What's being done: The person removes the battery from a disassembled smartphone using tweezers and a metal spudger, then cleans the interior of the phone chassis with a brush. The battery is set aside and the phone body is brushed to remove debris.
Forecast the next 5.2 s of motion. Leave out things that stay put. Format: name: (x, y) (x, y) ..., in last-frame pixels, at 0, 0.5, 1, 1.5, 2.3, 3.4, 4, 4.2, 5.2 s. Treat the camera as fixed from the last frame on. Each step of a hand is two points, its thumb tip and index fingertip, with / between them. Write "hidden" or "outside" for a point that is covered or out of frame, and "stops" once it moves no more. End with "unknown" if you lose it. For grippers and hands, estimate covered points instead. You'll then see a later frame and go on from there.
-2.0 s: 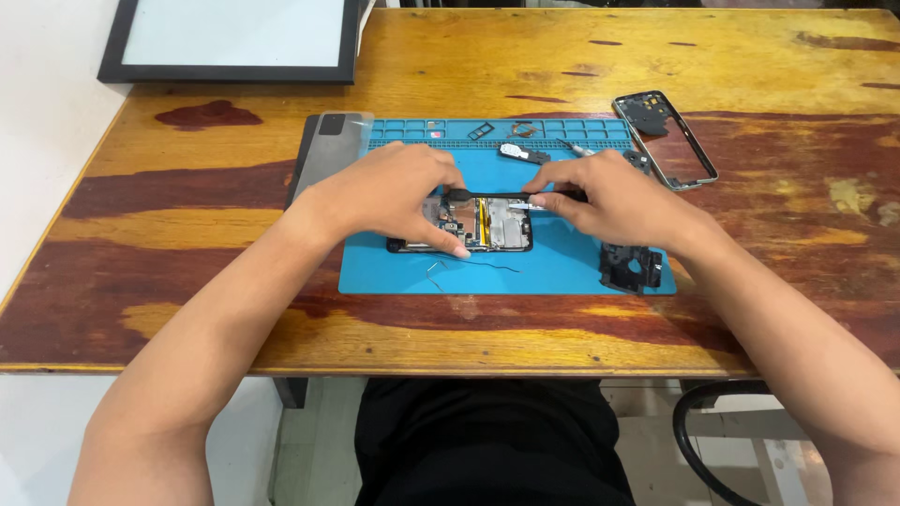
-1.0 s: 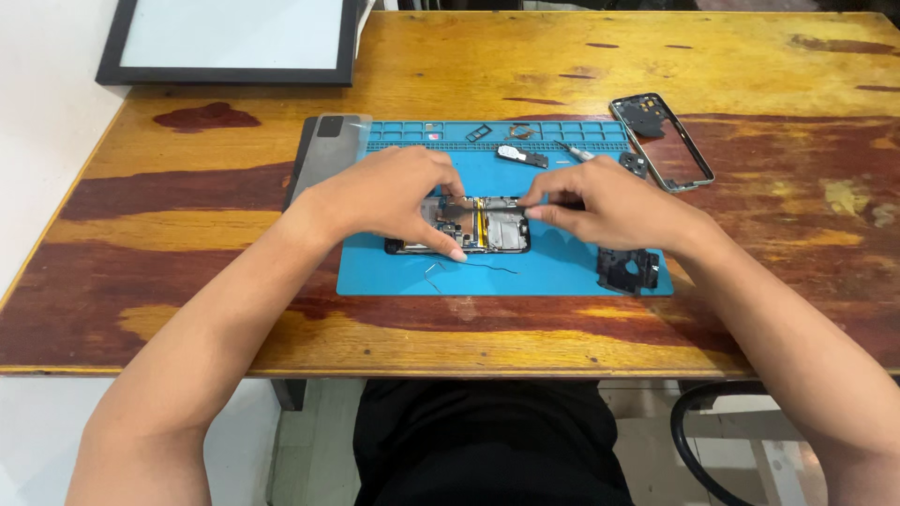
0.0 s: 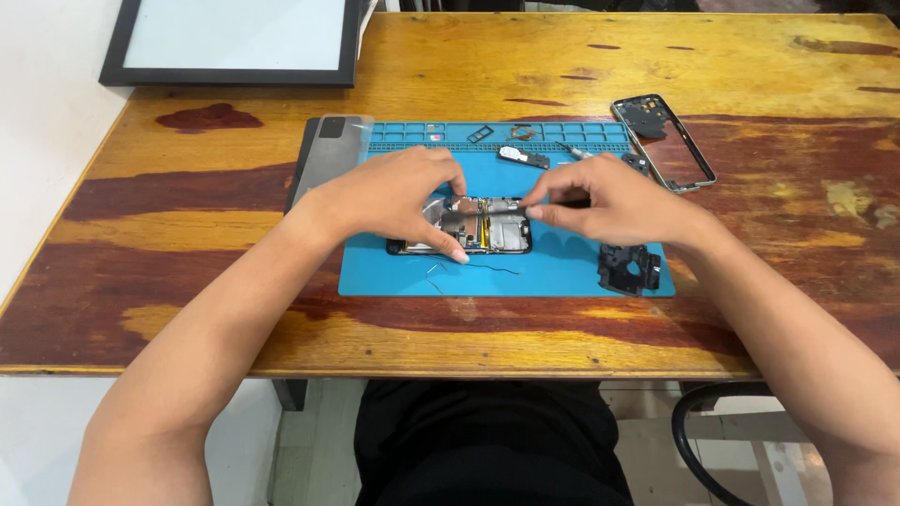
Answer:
black cleaning brush: (523, 208) (525, 223) (546, 169) (537, 174) (535, 174) (533, 194) stops
phone motherboard with copper shield: (457, 225) (462, 219) (467, 221) (459, 171) (429, 161) hidden hidden hidden (432, 160)
white phone battery with yellow edges: (481, 229) (481, 229) (481, 229) (481, 229) (481, 229) (448, 220) (443, 173) (446, 150) (488, 219)
metal spudger: (550, 210) (550, 210) (550, 210) (550, 210) (550, 210) (548, 203) (559, 212) (560, 212) (569, 152)
open smartphone chassis: (460, 226) (460, 226) (460, 226) (460, 226) (460, 226) (456, 225) (465, 220) (431, 199) (431, 199)
left hand: (454, 267)/(450, 200) (446, 269)/(451, 201) (454, 267)/(464, 195) (460, 209)/(452, 145) (458, 181)/(450, 152) (443, 259)/(448, 194) (453, 163)/(445, 152) (452, 123)/(460, 126) (480, 147)/(544, 238)
right hand: (534, 220)/(525, 215) (544, 231)/(535, 223) (561, 177)/(559, 166) (545, 199)/(542, 165) (543, 205)/(541, 172) (577, 217)/(574, 209) (567, 204)/(565, 188) (567, 208)/(564, 193) (569, 148)/(553, 131)

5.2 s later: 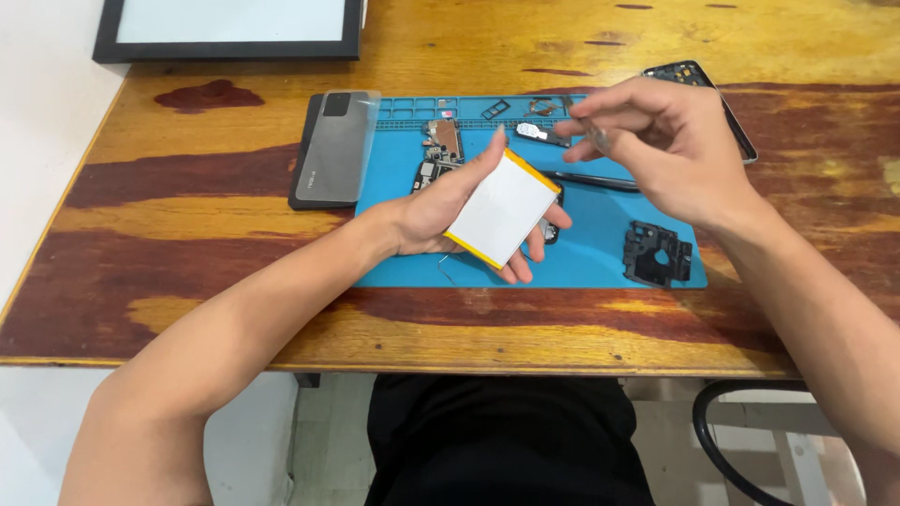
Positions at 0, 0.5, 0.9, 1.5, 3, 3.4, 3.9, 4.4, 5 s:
metal spudger: (596, 136) (656, 102) (614, 136) (596, 153) (588, 169) (594, 149) (594, 150) (587, 150) (578, 161)
left hand: (493, 127)/(562, 226) (497, 125)/(553, 212) (491, 122)/(566, 193) (501, 140)/(553, 186) (504, 137)/(553, 197) stops
right hand: (592, 127)/(574, 108) (616, 112)/(619, 107) (616, 121)/(596, 147) (581, 166)/(575, 171) (576, 182)/(567, 186) (578, 159)/(568, 166) (575, 159)/(567, 169) (569, 156)/(562, 160) (560, 167)/(559, 176)

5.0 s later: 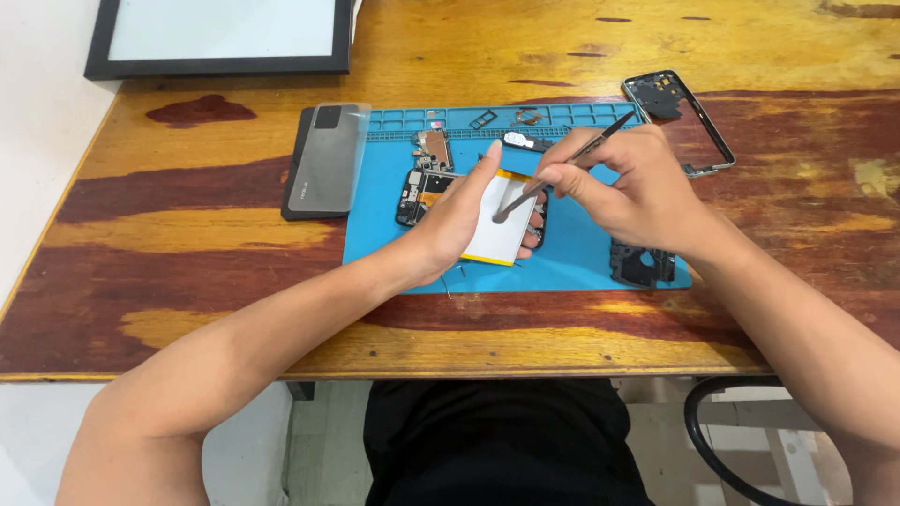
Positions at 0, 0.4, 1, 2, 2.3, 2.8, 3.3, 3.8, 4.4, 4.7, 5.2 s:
white phone battery with yellow edges: (496, 218) (496, 217) (495, 217) (493, 228) (451, 267) (420, 272) (471, 248) (470, 243) (487, 245) stops
metal spudger: (565, 166) (564, 166) (558, 170) (614, 126) (588, 154) (545, 204) (599, 140) (604, 143) (580, 153) stops
open smartphone chassis: (430, 198) (430, 198) (430, 198) (430, 198) (430, 198) (430, 198) (476, 191) (478, 193) (476, 182) stops
left hand: (492, 143)/(538, 201) (492, 142)/(539, 200) (468, 137)/(542, 199) (495, 144)/(539, 216) (499, 220)/(483, 274) (446, 287)/(454, 271) (499, 248)/(511, 220) (491, 241)/(500, 217) (514, 242)/(526, 218) (514, 243)/(524, 223) (513, 245)/(519, 224)
right hand: (548, 172)/(548, 180) (547, 172)/(542, 180) (540, 182)/(541, 186) (596, 117)/(591, 146) (574, 153)/(577, 172) (529, 219)/(532, 223) (585, 136)/(579, 163) (584, 137)/(585, 167) (560, 158)/(560, 176) stops

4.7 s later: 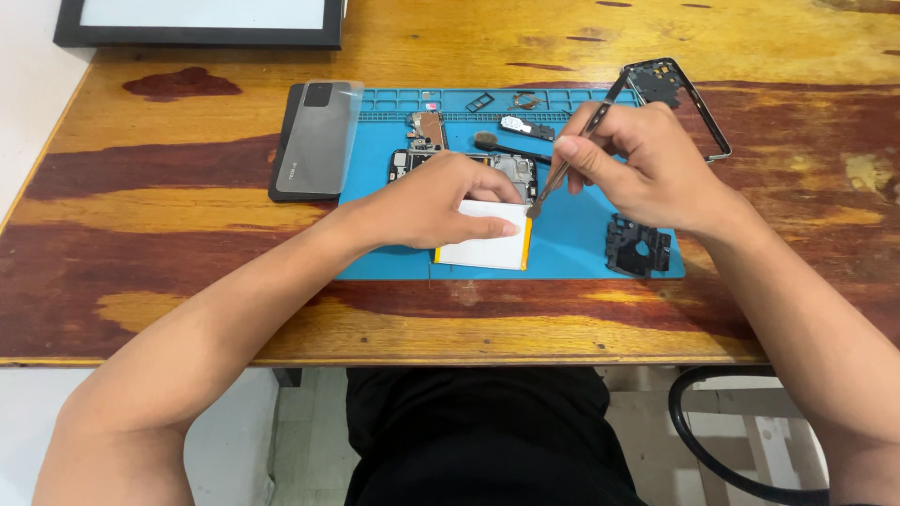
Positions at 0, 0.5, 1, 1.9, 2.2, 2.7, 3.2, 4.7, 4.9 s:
metal spudger: (579, 143) (582, 140) (579, 140) (580, 146) (584, 145) (581, 146) (580, 143) (556, 175) (547, 188)
right hand: (563, 146)/(560, 161) (564, 141)/(563, 159) (563, 144)/(562, 157) (569, 149)/(560, 166) (572, 147)/(560, 168) (573, 148)/(562, 168) (562, 148)/(563, 158) (537, 180)/(538, 191) (530, 197)/(528, 207)

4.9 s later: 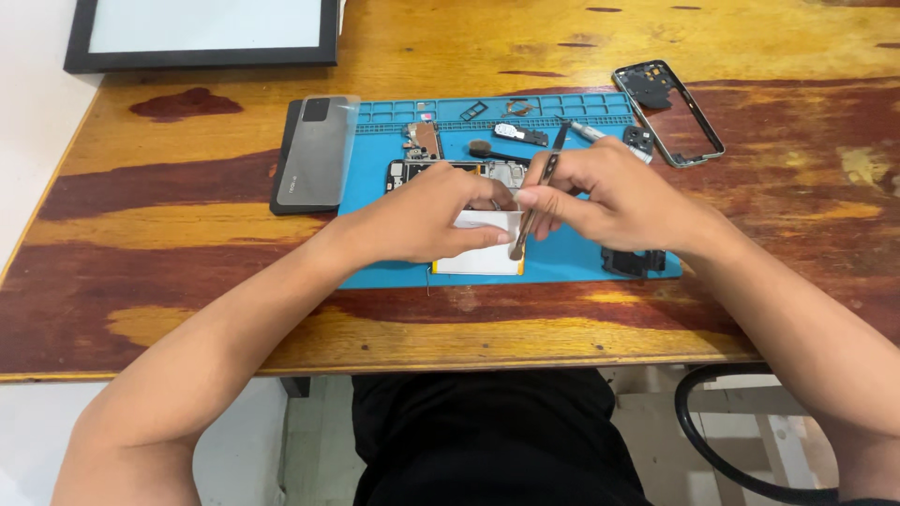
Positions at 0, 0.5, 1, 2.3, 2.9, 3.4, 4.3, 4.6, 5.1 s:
metal spudger: (540, 190) (543, 195) (543, 188) (541, 193) (539, 193) (541, 187) (559, 166) stops
right hand: (524, 199)/(523, 209) (523, 207)/(524, 216) (527, 197)/(538, 213) (528, 201)/(531, 211) (522, 201)/(525, 213) (525, 200)/(526, 211) (538, 168)/(545, 182) stops

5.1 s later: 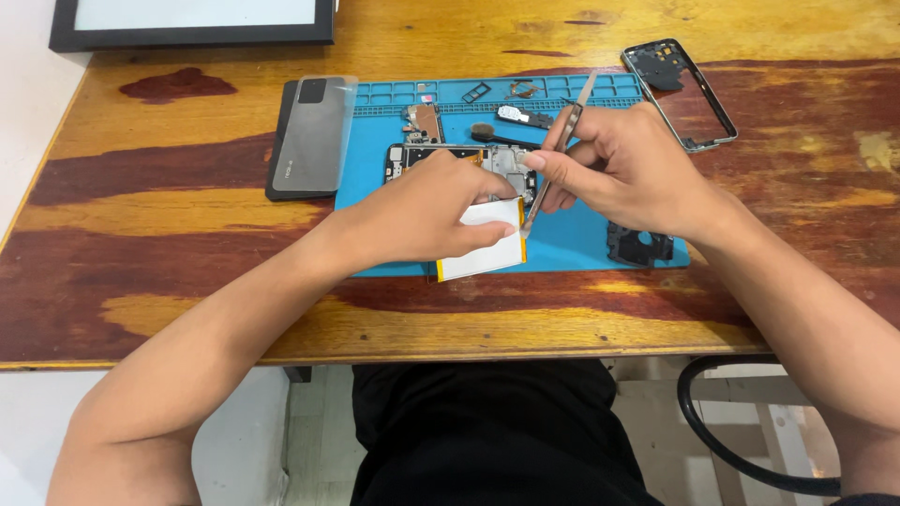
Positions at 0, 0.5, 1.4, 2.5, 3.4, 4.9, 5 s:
metal spudger: (558, 152) (557, 153) (587, 129) (581, 131) (554, 158) (535, 193) (535, 197)
left hand: (503, 234)/(507, 199) (504, 235)/(507, 201) (507, 230)/(516, 202) (508, 239)/(517, 209) (510, 236)/(508, 212) (507, 236)/(497, 220) (509, 237)/(495, 220)
right hand: (536, 160)/(545, 168) (530, 161)/(544, 166) (570, 126)/(567, 152) (564, 129)/(564, 149) (533, 161)/(541, 177) (518, 196)/(525, 210) (517, 197)/(526, 213)

